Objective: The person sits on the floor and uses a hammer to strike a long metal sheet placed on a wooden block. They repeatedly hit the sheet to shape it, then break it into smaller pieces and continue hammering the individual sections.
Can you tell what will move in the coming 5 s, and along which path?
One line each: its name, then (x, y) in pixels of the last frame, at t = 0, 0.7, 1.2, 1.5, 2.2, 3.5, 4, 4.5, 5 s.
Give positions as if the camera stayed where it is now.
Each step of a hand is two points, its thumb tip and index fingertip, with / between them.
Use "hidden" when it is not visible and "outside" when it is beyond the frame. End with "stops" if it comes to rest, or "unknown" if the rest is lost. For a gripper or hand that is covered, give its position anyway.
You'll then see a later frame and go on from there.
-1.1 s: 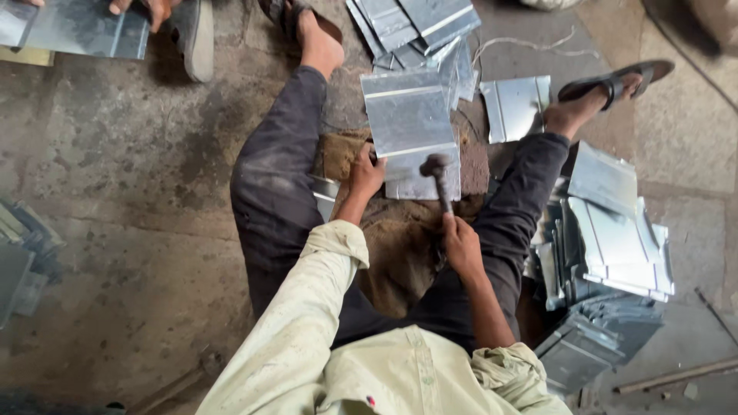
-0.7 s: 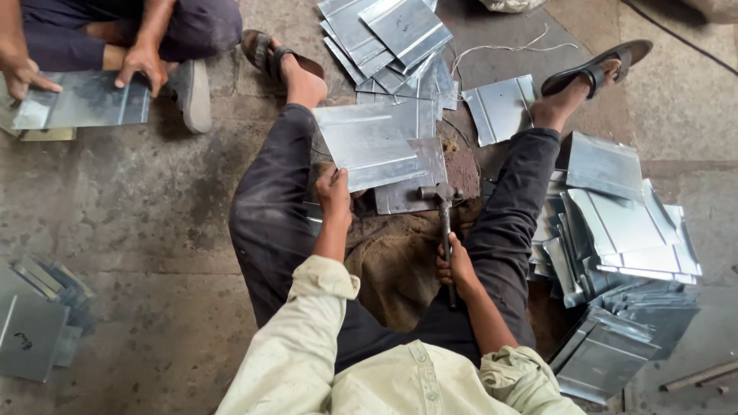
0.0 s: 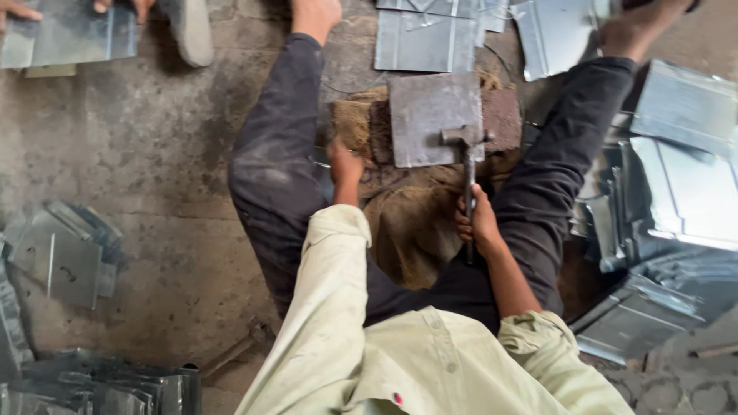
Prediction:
hammer: (469, 168) (483, 161) (480, 160) (484, 157) (509, 158) (493, 147) (503, 159) (717, 317) outside
ridged metal sheet: (322, 168) (338, 147) (370, 186) (400, 197) (421, 95) (410, 104) (402, 98) (394, 90) (391, 95)
left hand: (353, 148)/(336, 130) (358, 153)/(358, 146) (388, 188)/(387, 190) (402, 213)/(397, 216) (356, 108)/(336, 87) (373, 94)/(348, 66) (370, 90)/(346, 58) (363, 87)/(346, 58) (358, 89)/(349, 63)
right hand: (475, 182)/(462, 206) (493, 179)/(477, 203) (487, 175)/(474, 199) (494, 176)/(476, 199) (504, 172)/(489, 190) (496, 175)/(487, 184) (494, 195)/(494, 186) (589, 229)/(568, 194) (637, 199)/(599, 182)

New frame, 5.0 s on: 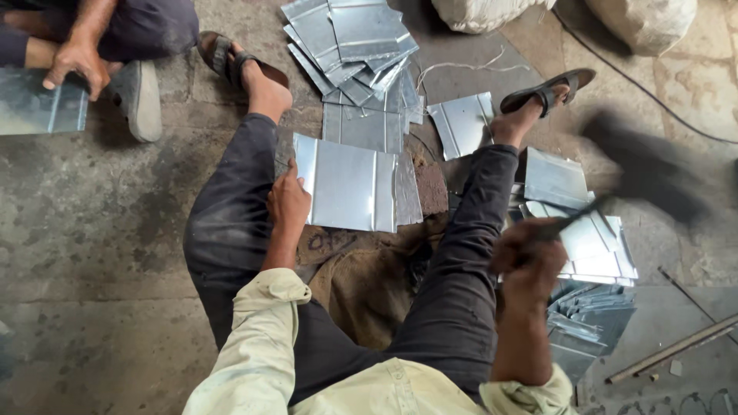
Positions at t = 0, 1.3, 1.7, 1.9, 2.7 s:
hammer: (605, 198) (556, 177) (445, 186) (607, 162) (611, 228)
right hand: (548, 247)/(518, 237) (504, 244)/(499, 223) (449, 218)/(441, 230) (549, 231)/(524, 223) (513, 229)/(500, 211)

